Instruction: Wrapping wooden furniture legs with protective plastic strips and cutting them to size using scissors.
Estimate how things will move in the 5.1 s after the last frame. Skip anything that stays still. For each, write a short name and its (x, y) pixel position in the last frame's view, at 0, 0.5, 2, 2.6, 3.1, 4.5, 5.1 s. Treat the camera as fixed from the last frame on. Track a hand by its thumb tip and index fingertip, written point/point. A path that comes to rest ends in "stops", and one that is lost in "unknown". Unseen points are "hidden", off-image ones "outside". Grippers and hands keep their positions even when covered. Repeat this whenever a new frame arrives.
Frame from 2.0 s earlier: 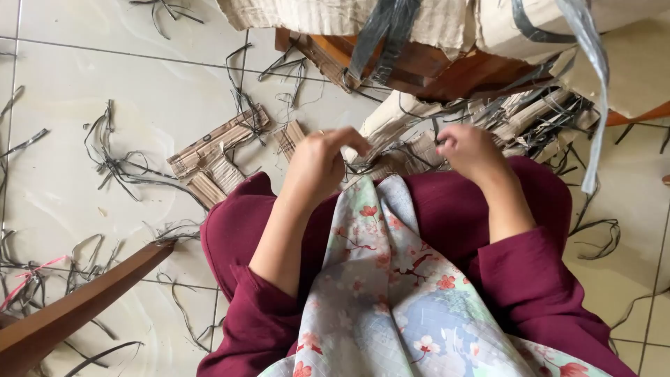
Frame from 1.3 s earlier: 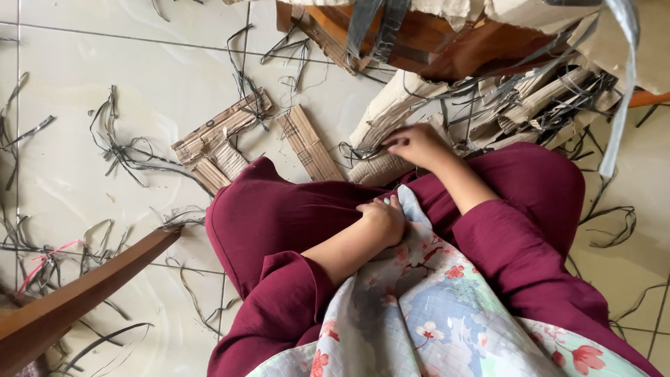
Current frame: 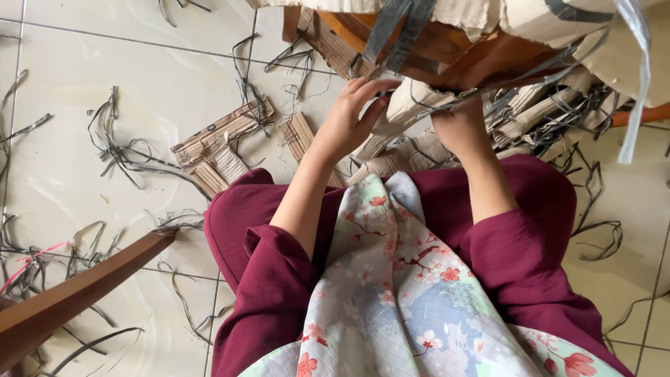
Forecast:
short dark gray plastic strip: (424, 103) (414, 126) (413, 130) (407, 138) (422, 149) (433, 126) (430, 141)
left hand: (387, 99)/(400, 82) (393, 140)/(390, 138) (405, 129)/(413, 119) (410, 149)/(407, 146) (418, 153)/(422, 152) (429, 153)/(433, 153) (422, 141)/(427, 124)
right hand: (440, 111)/(442, 124) (425, 125)/(423, 131) (406, 141)/(406, 142) (412, 149)/(414, 146) (426, 138)/(434, 140) (439, 118)/(443, 130) (436, 148)/(434, 160)

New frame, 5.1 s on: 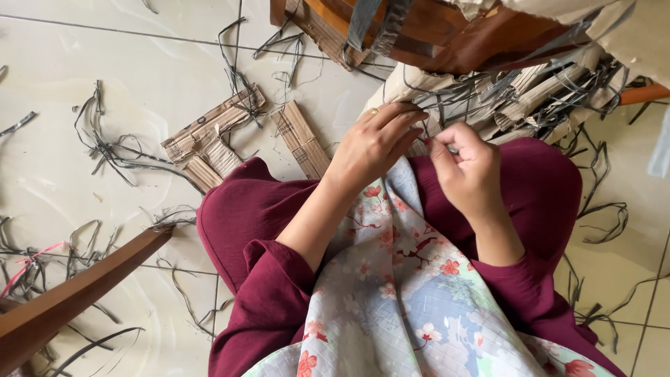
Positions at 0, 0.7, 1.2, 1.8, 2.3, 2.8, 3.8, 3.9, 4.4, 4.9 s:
short dark gray plastic strip: (427, 131) (423, 108) (422, 112) (418, 125) (409, 122) (416, 124) (408, 119) (411, 115) (409, 121) hidden
left hand: (419, 130)/(423, 113) (416, 122)/(419, 123) (413, 122)/(419, 123) (411, 124)/(417, 123) (396, 121)/(407, 113) (408, 136)/(414, 115) (390, 119)/(397, 126) (390, 120)/(397, 123) (390, 131)/(395, 135) (383, 183)/(385, 185)
right hand: (433, 138)/(432, 150) (433, 113)/(435, 103) (434, 115)/(423, 108) (414, 124)/(423, 121) (419, 120)/(413, 127) (418, 120)/(418, 126) (422, 110)/(424, 116) (431, 101)/(444, 111) (427, 118)/(432, 118) (400, 182)/(397, 183)

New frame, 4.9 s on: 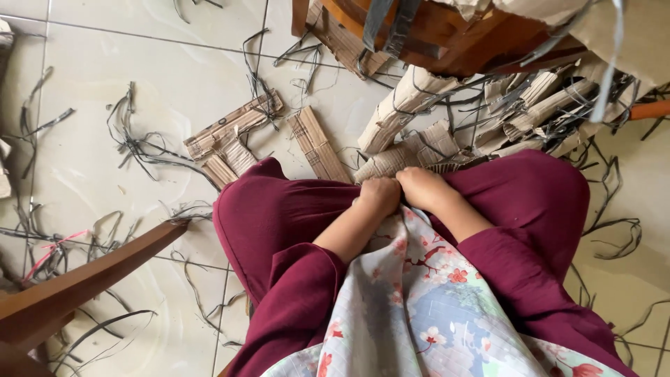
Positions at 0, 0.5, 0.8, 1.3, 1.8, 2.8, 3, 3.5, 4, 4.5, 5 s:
gray plastic tying strip: hidden hidden hidden hidden hidden (512, 152) (509, 151) (500, 160) (471, 151) (423, 158) (464, 146)
left hand: (390, 186)/(391, 188) (401, 188)/(406, 184) (399, 192)/(406, 183) (403, 191)/(419, 180) (491, 201)/(505, 198) (469, 204)/(484, 208) (393, 200)/(403, 196) (377, 175)/(387, 168) (412, 197)/(409, 171) (412, 181)/(420, 157) (379, 152)/(378, 123)
right hand: (407, 185)/(403, 186) (420, 179)/(417, 183) (419, 175)/(416, 179) (451, 165)/(448, 163) (517, 130)/(536, 109) (499, 155)/(499, 151) (508, 154)/(541, 107) (519, 150)/(522, 136) (484, 139)/(482, 128) (425, 170)/(422, 152) (457, 148)/(451, 141)

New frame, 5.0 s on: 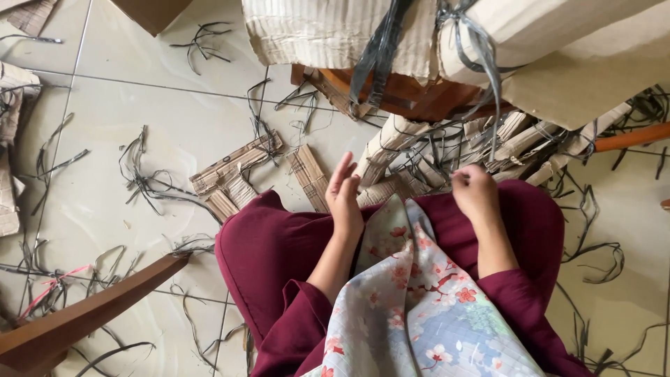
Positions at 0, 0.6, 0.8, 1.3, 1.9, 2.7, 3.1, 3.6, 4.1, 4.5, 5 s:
gray plastic tying strip: (450, 176) (433, 142) (414, 137) (395, 142) (384, 171) (381, 184) (380, 174) (372, 171) (376, 185) (366, 185) (357, 175)
left hand: (373, 180)/(371, 155) (365, 134)/(366, 109) (382, 132)/(386, 109) (376, 135)/(378, 131) (365, 176)/(364, 174) (370, 179)/(388, 178) (378, 181)/(381, 180) (366, 171)/(361, 154) (374, 196)/(383, 191) (347, 177)/(353, 174) (332, 159)/(342, 156)
right hand: (444, 178)/(439, 172) (448, 143)/(448, 140) (428, 145)/(426, 143) (413, 159)/(410, 155) (400, 169)/(400, 168) (383, 194)/(385, 198) (382, 180)/(379, 176) (386, 178)/(378, 181) (378, 185)/(377, 187) (377, 189)/(374, 186) (361, 192)/(365, 196)

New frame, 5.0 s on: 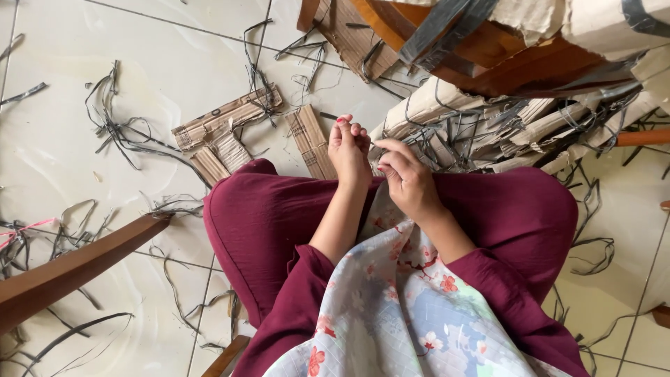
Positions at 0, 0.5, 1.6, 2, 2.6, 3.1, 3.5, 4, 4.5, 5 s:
gray plastic tying strip: (367, 141) (385, 142) (383, 146) (384, 142) (386, 147) (390, 149) (387, 144) (382, 146) (379, 140) (386, 139)
left hand: (338, 119)/(348, 116) (342, 110)/(349, 113) (381, 134)/(384, 144) (371, 123)/(378, 132) (384, 136)/(385, 135) (383, 137)/(380, 138) (383, 141)/(381, 140) (382, 146)/(382, 142) (373, 143)/(377, 145) (383, 145)/(382, 140)
right hand: (376, 162)/(378, 166) (424, 146)/(413, 151) (380, 155)/(382, 163) (381, 154)/(383, 164) (378, 157)/(381, 162) (398, 154)/(391, 157) (388, 144)/(386, 141) (382, 140)/(390, 139) (381, 148)/(378, 140) (388, 142)/(383, 144)

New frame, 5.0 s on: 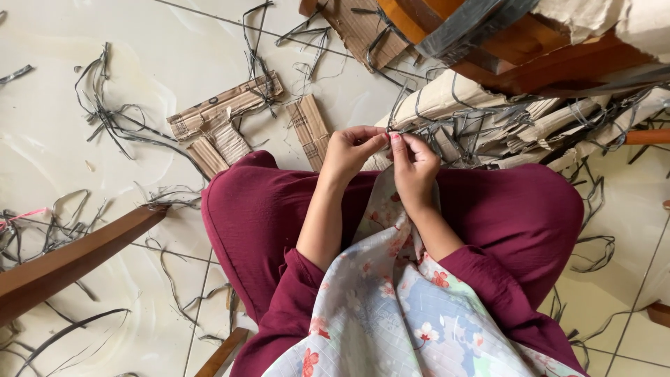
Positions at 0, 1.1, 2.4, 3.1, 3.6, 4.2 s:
gray plastic tying strip: (389, 131) (388, 136) (400, 138) (462, 146) stops
wooden chair wrapped in cardboard: (544, 45) (544, 45) (544, 45) (609, 23) outside outside
left hand: (387, 139)/(386, 132) (377, 141)/(373, 143) (395, 143)/(394, 125) outside outside outside
right hand: (393, 136)/(388, 138) (400, 139)/(398, 143) (383, 142)/(382, 137) (403, 149)/(417, 131) (402, 153)/(414, 137) (402, 145)/(414, 129)

